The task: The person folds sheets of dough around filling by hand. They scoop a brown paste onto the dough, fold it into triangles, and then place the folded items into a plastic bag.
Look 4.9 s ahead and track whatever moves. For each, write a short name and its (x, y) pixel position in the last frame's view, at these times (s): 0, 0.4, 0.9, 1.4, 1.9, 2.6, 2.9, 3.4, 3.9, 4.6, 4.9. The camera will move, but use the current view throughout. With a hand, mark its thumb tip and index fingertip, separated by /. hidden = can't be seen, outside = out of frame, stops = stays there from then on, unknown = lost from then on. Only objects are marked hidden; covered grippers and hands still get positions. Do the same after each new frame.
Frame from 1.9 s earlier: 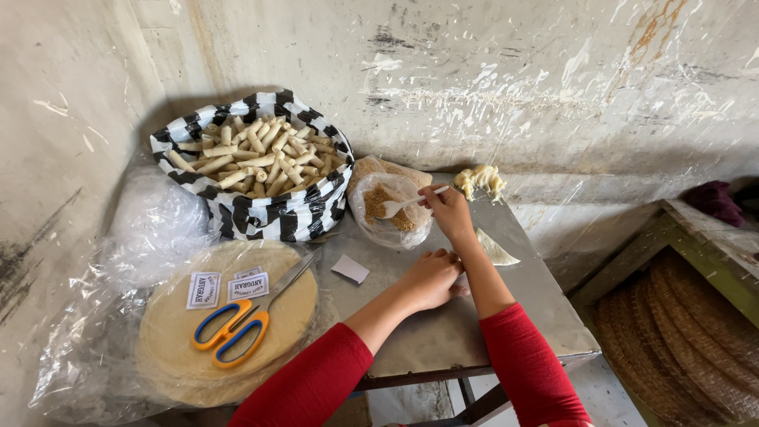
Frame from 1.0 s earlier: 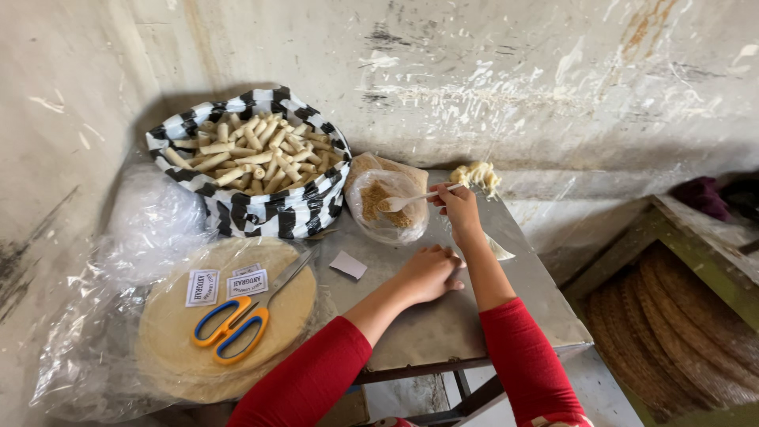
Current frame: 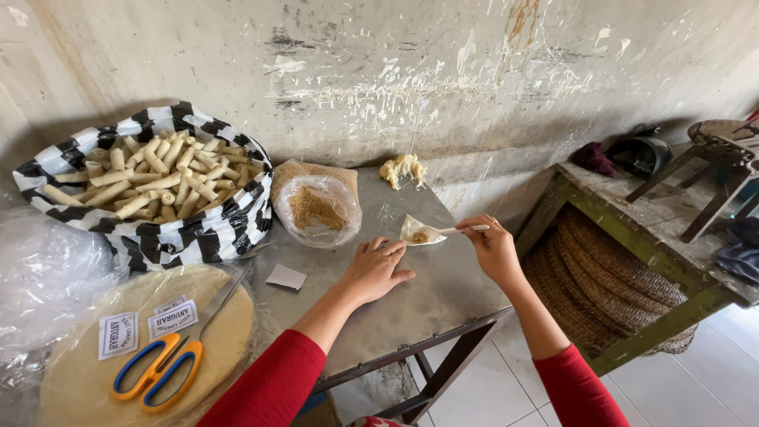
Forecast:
white plastic spoon: (446, 231) (428, 219) (330, 213) stops
small triangular dough sheet: (419, 234) (419, 234) (419, 234) (418, 242) (435, 237) (427, 234) (421, 233) (423, 232) (423, 233) (414, 233) (410, 231)
left hand: (412, 276)/(400, 247) (409, 269)/(391, 255) (398, 272)/(383, 264) (400, 252)/(388, 250) (407, 256)/(407, 248) (405, 250)/(403, 248) (403, 250)/(404, 246) (405, 256)/(407, 247) (400, 248)/(402, 248) (409, 246)/(402, 245) (405, 241)/(399, 240)
right hand: (465, 230)/(460, 228) (448, 224)/(445, 217) (370, 207)/(385, 189) (426, 239)/(434, 236) (421, 233)/(423, 227) (421, 239)/(417, 233) (422, 244)/(414, 242) (425, 243)/(416, 243) (425, 243)/(418, 238) (416, 242)/(415, 238) (410, 239)/(414, 232)

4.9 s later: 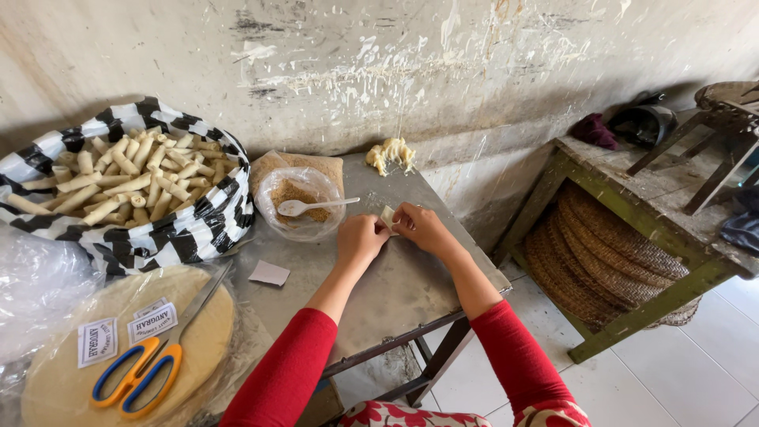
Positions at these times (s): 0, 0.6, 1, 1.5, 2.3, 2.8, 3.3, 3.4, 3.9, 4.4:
small triangular dough sheet: (388, 219) (389, 220) (390, 224) (386, 222) (384, 242) (375, 223) (379, 97) (325, 47) hidden hidden
left hand: (388, 229)/(383, 229) (391, 234)/(385, 231) (386, 231)/(381, 230) (384, 231)/(380, 231) (368, 208)/(360, 193) (460, 303)/(474, 301) (488, 352)/(506, 348) (487, 357)/(511, 346) (483, 355)/(503, 331) (452, 367)/(464, 344)
right hand: (393, 227)/(398, 219) (398, 231)/(397, 225) (398, 228)/(403, 221) (393, 229)/(394, 223) (412, 250)/(387, 236) (404, 221)/(377, 198) (381, 106)/(390, 103) (324, 66)/(330, 60) (227, 271)/(217, 268) (234, 281)/(202, 273)

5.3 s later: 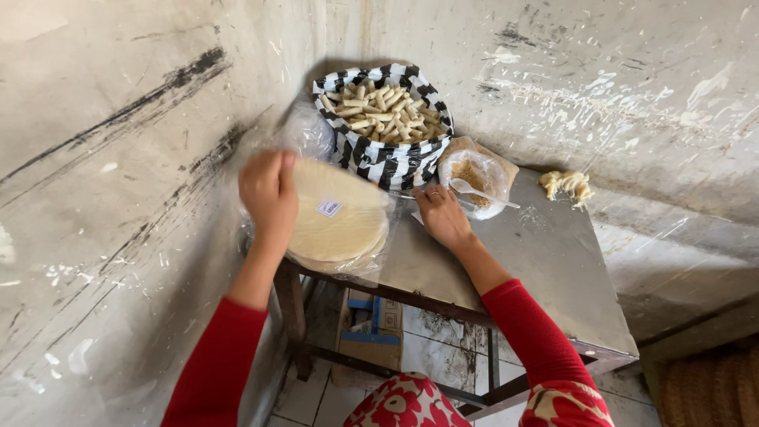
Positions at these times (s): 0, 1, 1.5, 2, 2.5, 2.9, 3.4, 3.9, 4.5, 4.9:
orange and blue scissors: (395, 196) (373, 206) stops
stack of round dough sheets: (325, 202) (360, 385) (349, 423) outside outside outside outside outside outside (458, 425)
clear plastic bag with label: (318, 202) (368, 383) (366, 422) outside outside outside (369, 426) outside outside (442, 425)
left hand: (289, 157)/(289, 166) (346, 273)/(356, 288) (345, 349)/(348, 368) (338, 390)/outside (367, 359)/(363, 394) (383, 357)/(378, 394) (384, 358)/(386, 385) (398, 372)/(404, 391) (390, 361)/(387, 366) (374, 361)/(400, 350)
right hand: (424, 206)/(417, 189) (480, 395)/(492, 360) outside (465, 412)/(469, 380) (526, 413)/(504, 423) outside/(457, 413) (428, 417)/(430, 404) outside/(416, 420) outside/(450, 418) outside/(524, 415)

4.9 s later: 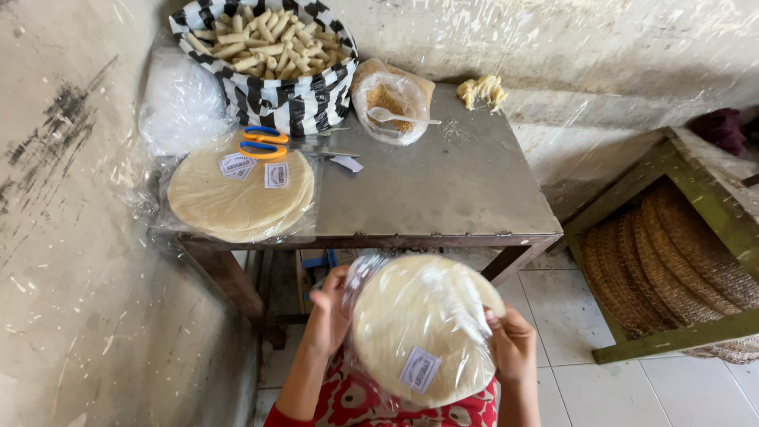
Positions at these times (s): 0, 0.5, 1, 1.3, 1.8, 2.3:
stack of round dough sheets: (426, 329) (410, 332) (414, 328) (403, 320) (436, 226) (463, 138)
clear plastic bag with label: (413, 333) (407, 333) (408, 329) (401, 323) (371, 235) (216, 112)
left hand: (330, 301)/(353, 282) (349, 266)/(363, 264) (362, 251)/(373, 246) (349, 236)/(362, 240) (279, 161)/(297, 172) (122, 95)/(111, 91)
right hand: (486, 313)/(480, 300) (469, 329)/(461, 306) (474, 322)/(468, 303) (463, 318)/(458, 298) (488, 255)/(487, 236) (486, 176)/(502, 158)

